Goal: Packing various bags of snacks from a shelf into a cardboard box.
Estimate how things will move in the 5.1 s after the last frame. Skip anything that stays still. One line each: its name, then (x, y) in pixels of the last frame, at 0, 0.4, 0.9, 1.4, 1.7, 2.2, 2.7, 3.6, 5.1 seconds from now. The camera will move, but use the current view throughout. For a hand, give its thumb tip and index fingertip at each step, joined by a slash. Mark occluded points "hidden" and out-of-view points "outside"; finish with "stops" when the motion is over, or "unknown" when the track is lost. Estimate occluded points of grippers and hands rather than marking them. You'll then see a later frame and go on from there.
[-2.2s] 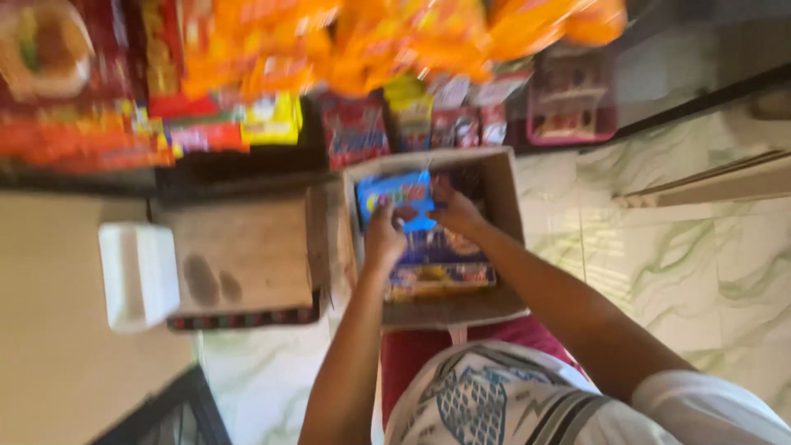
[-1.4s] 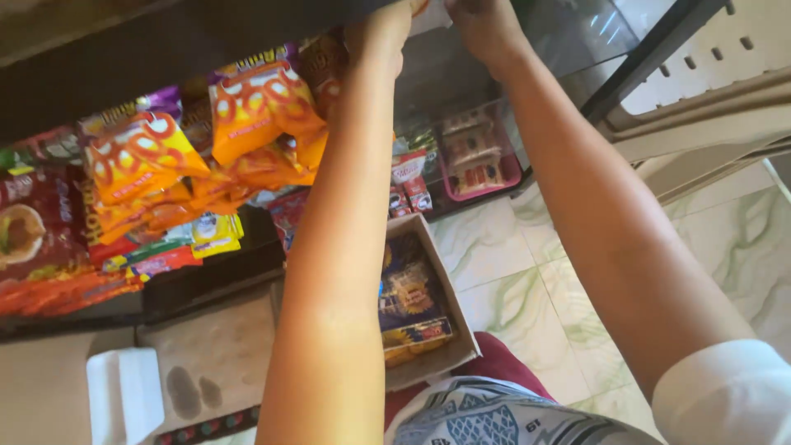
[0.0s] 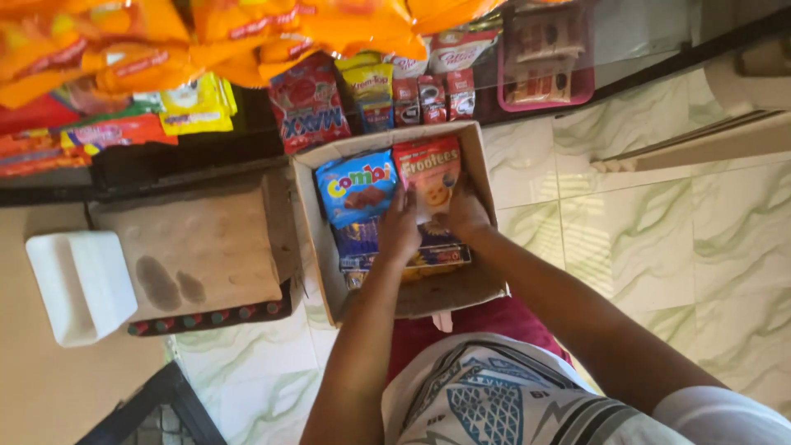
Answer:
red Frootees snack pack: (429, 173) (425, 171) (408, 203) stops
yellow Rebisco cracker pack: hidden hidden hidden outside (776, 95) (376, 250) (382, 261) (340, 233) (340, 233)
bunch of orange and purple Cheese Ring bags: (235, 35) (235, 35) (235, 35) (235, 35) (235, 35) (235, 35) (235, 35) (235, 35) (191, 66)
left hand: (412, 217)/(411, 185) (448, 203)/(446, 172) outside outside (581, 182)/(604, 82) (361, 269)/(330, 237) (387, 273)/(348, 241) outside outside/(68, 13)
right hand: (434, 217)/(456, 183) (455, 202)/(457, 166) outside outside (738, 103)/(777, 66) (409, 236)/(423, 228) (397, 244)/(409, 238) outside unknown

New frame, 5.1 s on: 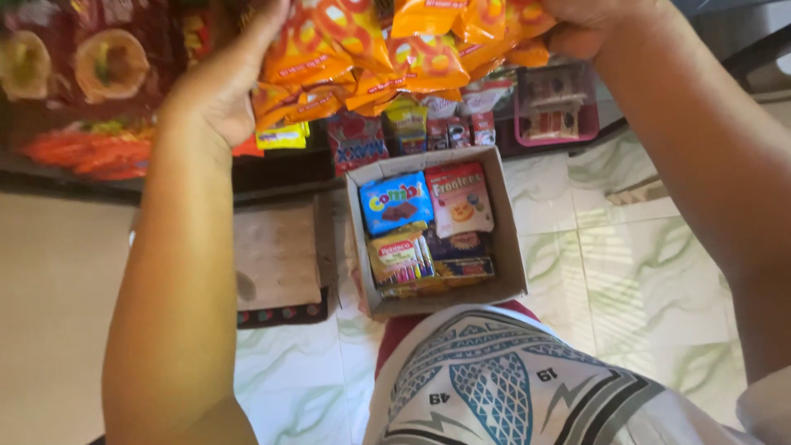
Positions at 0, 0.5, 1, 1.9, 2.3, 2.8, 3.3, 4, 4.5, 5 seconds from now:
bunch of orange and purple Cheese Ring bags: (395, 43) (401, 58) (432, 100) (440, 226) (438, 250) (442, 257) (443, 253) (449, 261) (460, 261) (460, 261)
left hand: (280, 1)/(314, 9) (280, 16)/(301, 5) (324, 62)/(312, 16) (408, 230)/(395, 215) (417, 256)/(365, 230) (438, 274)/(428, 245) (445, 282)/(434, 246) (455, 292)/(441, 250) (355, 12)/outside outside

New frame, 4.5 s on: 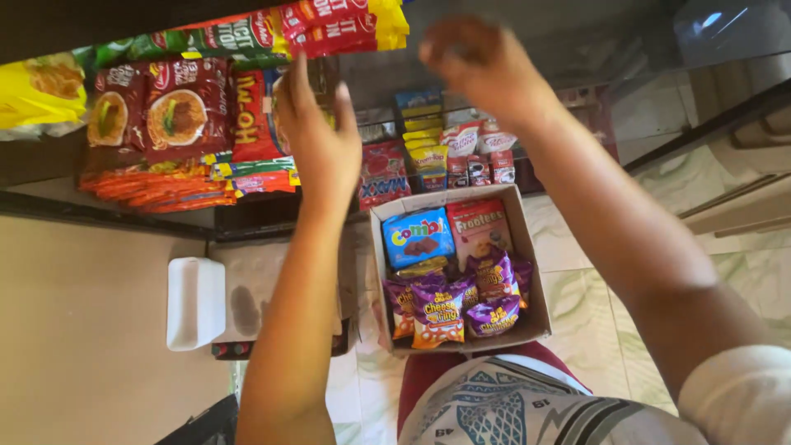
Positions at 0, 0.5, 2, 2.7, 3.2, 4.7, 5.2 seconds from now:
orange Tang sachets: hidden hidden (510, 111) (405, 229) (404, 232) (424, 236) (397, 243)
left hand: (349, 92)/(306, 55) outside (474, 85)/(451, 84) (409, 236)/(412, 240) (416, 252)/(399, 243) (451, 34)/(440, 20) (419, 229)/(409, 220)
right hand: (430, 65)/(428, 54) outside (534, 95)/(517, 88) (410, 236)/(410, 232) (411, 250)/(422, 233) unknown

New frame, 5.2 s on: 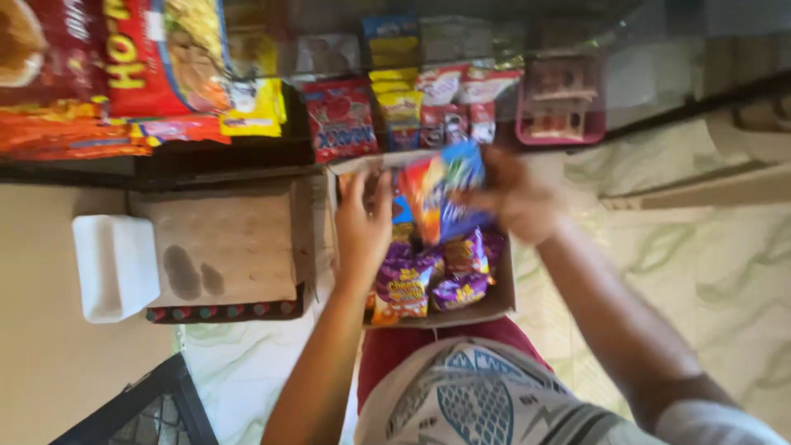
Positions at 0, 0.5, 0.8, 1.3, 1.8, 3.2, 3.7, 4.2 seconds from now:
orange Tang sachets: (367, 195) (375, 175) (366, 179) (332, 195) stops
blue Nestea sachets: (445, 192) (422, 173) (409, 178) (375, 178) stops
red and blue Ho-Mi noodle pack: (167, 56) (167, 56) (167, 56) (167, 56) (211, 90) (425, 227) stops
red and yellow pancit canton packs: outside outside outside outside outside outside outside (411, 73)
left hand: (394, 176)/(382, 161) (390, 196)/(386, 166) (395, 205)/(380, 170) (199, 100)/(156, 98) (228, 131)/(229, 143) (315, 72)/(286, 49) outside (302, 33)/(293, 12)
right hand: (455, 191)/(454, 153) (421, 172)/(426, 161) (409, 180)/(437, 148) (290, 101)/(289, 65) (307, 108)/(310, 93) (466, 18)/(456, 24) outside unknown

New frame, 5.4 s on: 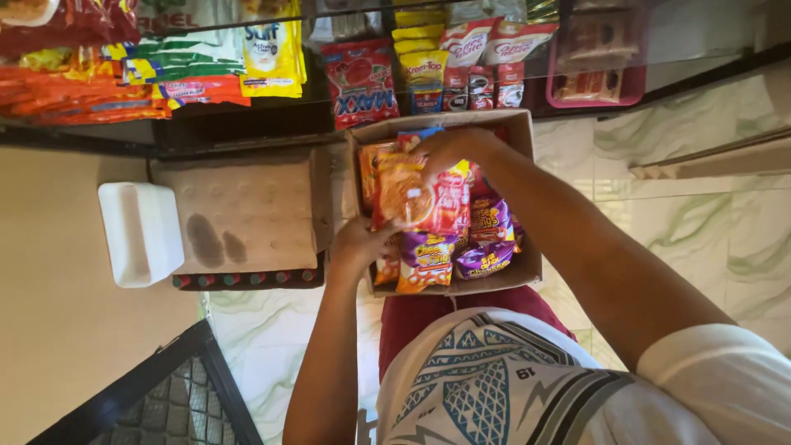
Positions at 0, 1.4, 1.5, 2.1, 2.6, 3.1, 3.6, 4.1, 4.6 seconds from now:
red and yellow pancit canton packs: (420, 194) (409, 209) (410, 212) (421, 218) (413, 227) stops
maroon instant noodle pack: outside outside outside outside outside outside (105, 207) (462, 189) (478, 174)
maroon instant noodle pack: (56, 17) (56, 17) (56, 17) (56, 17) (56, 17) outside (260, 122) (512, 187) (516, 177)
left hand: (401, 221)/(391, 235) (435, 282)/(422, 220) (431, 282)/(420, 222) (425, 291)/(420, 227) outside outside (165, 183)/(171, 179) (471, 192)/(455, 162) (474, 184)/(454, 136)
right hand: (432, 184)/(414, 161) (478, 287)/(455, 207) (475, 280)/(457, 212) (464, 264)/(449, 210) outside outside (300, 147)/(292, 56) (511, 194)/(505, 180) (500, 197)/(533, 160)

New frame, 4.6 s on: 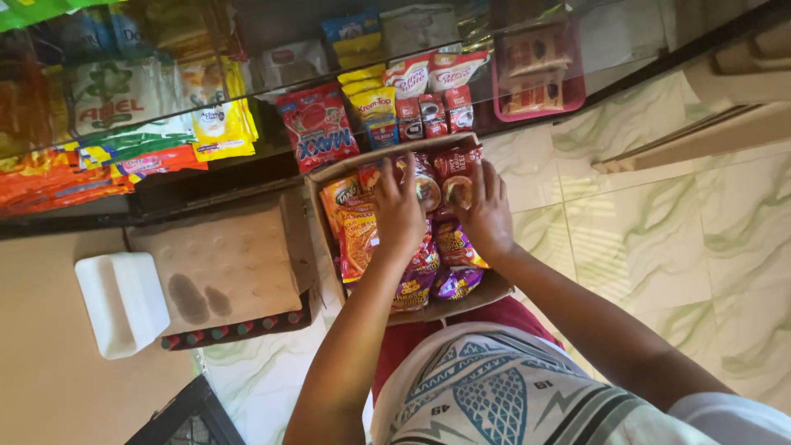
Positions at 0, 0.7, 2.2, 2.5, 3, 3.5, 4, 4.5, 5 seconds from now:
maroon instant noodle pack: (418, 185) (407, 174) (379, 199) stops
maroon instant noodle pack: (459, 180) (449, 168) (419, 194) stops
orange and green pancit canton packs: outside outside (24, 52) (51, 78) (270, 271) (436, 242) (442, 247) (427, 268) (439, 267)
left hand: (425, 193)/(393, 151) (407, 191)/(402, 159) outside outside (258, 298)/(186, 231) (430, 263)/(412, 238) (443, 259)/(412, 230) (433, 286)/(406, 257) (444, 288)/(414, 248)
right hand: (452, 201)/(474, 160) (465, 199)/(448, 173) outside outside (326, 278)/(317, 208) (460, 254)/(453, 220) (454, 268)/(465, 236) (443, 294)/(451, 261) (443, 295)/(444, 272)

